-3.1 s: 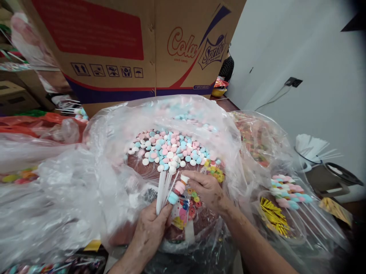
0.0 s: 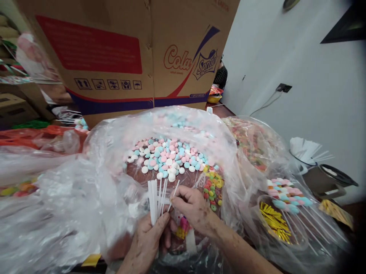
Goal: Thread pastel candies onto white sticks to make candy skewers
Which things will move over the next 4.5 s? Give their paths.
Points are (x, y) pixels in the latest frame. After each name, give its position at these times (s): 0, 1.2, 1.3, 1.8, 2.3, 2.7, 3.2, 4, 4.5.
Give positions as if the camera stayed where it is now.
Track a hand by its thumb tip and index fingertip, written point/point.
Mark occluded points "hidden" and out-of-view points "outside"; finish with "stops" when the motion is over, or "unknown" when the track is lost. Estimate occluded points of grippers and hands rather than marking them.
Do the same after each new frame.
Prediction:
right hand: (174, 199)/(176, 207) (176, 164)/(173, 160) (183, 162)/(179, 162) (195, 184)/(192, 183) (194, 186)/(189, 185) (193, 187)/(188, 187) (200, 179)/(196, 177) (194, 185)/(191, 186) (194, 187)/(190, 186)

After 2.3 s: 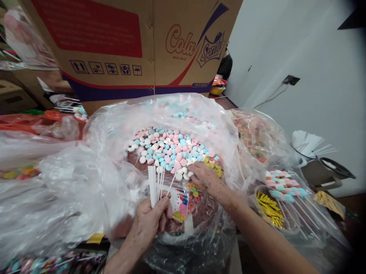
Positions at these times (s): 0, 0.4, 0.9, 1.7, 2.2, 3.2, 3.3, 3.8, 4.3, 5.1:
bundle of white sticks: (155, 185) (156, 184) (155, 185) (157, 185) (158, 186) (160, 186) (160, 185) (160, 186) (161, 186) (164, 185)
right hand: (193, 175)/(189, 175) (193, 176)/(188, 176) (199, 169)/(195, 167) (194, 174)/(190, 176) (193, 176)/(190, 176) (198, 171)/(194, 170) (196, 168)/(192, 166) (185, 163)/(182, 163) (186, 159)/(186, 157) (185, 165)/(181, 162)

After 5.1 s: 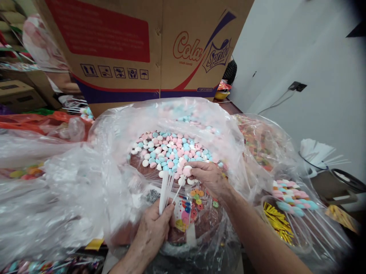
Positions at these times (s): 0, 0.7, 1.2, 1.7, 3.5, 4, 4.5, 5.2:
white skewer stick: (177, 193) (177, 193) (176, 192) (171, 201) hidden (182, 193) (177, 195) (177, 192)
pale pink marshmallow candy: (188, 171) (185, 173) (181, 176) (172, 194) hidden (179, 197) (176, 197) (176, 194)
red gummy ring: hidden hidden hidden hidden (190, 178) (189, 180) (180, 189) (179, 187)
right hand: (188, 171)/(184, 167) (187, 174)/(180, 167) (186, 178)/(176, 171) (176, 195)/(166, 191) (193, 180)/(189, 177) (194, 181)/(187, 179) (189, 188)/(180, 183) (200, 174)/(197, 174)

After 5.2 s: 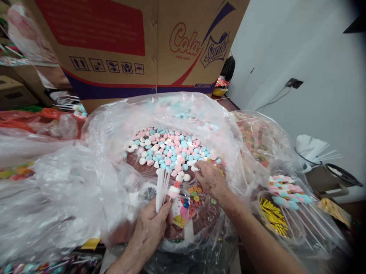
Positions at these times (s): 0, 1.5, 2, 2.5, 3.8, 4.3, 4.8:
right hand: (198, 171)/(194, 171) (188, 170)/(188, 166) (188, 169)/(187, 166) (192, 185)/(188, 188) (197, 173)/(191, 173) (195, 180)/(191, 181) (195, 184)/(190, 187)

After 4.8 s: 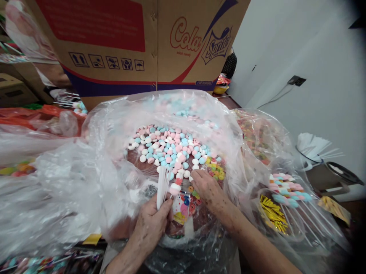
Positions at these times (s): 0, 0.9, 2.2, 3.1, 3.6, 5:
white skewer stick: (177, 185) (181, 187) (175, 188) (178, 188) (183, 190) hidden
pale pink marshmallow candy: (174, 190) (178, 192) (173, 192) (174, 193) (179, 196) hidden
red gummy ring: (178, 182) (182, 184) (175, 188) (178, 187) (183, 190) hidden
white marshmallow candy: (192, 178) (191, 170) (177, 184) (181, 181) (186, 185) hidden
green gummy ring: hidden hidden hidden hidden (194, 172) (181, 180)
left hand: (173, 199)/(169, 214) (174, 200)/(175, 207) (171, 198)/(169, 211) (175, 198)/(170, 215) (174, 201)/(174, 214) unknown
right hand: (195, 181)/(190, 185) (191, 169)/(190, 164) (181, 187)/(169, 180) (209, 181)/(205, 183) (195, 171)/(193, 169) (188, 186)/(177, 179)

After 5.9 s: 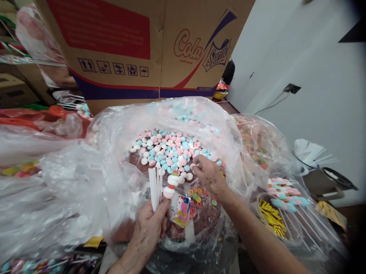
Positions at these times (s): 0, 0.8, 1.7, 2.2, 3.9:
bundle of white sticks: (156, 188) (157, 188) (169, 189) (168, 188) (163, 189)
white skewer stick: (171, 187) (172, 187) (182, 191) (181, 190) (175, 192)
pale pink marshmallow candy: (169, 193) (170, 193) (179, 197) (177, 196) (173, 196)
red gummy ring: (171, 186) (172, 187) (182, 191) (180, 190) (175, 192)
white marshmallow candy: (173, 180) (174, 181) (185, 186) (183, 184) (177, 187)
green gummy ring: (175, 174) (177, 174) (188, 180) (186, 178) (179, 183)
white and pink marshmallow candy: (193, 167) (190, 175) (193, 171) (189, 172) (180, 179)
left hand: (171, 197)/(167, 213) (172, 197)/(167, 213) (175, 202)/(174, 212) (175, 203)/(174, 209) (173, 200)/(168, 212)
right hand: (193, 166)/(191, 167) (191, 175)/(190, 180) (194, 170)/(197, 167) (190, 171)/(188, 167) (184, 182)/(174, 177)

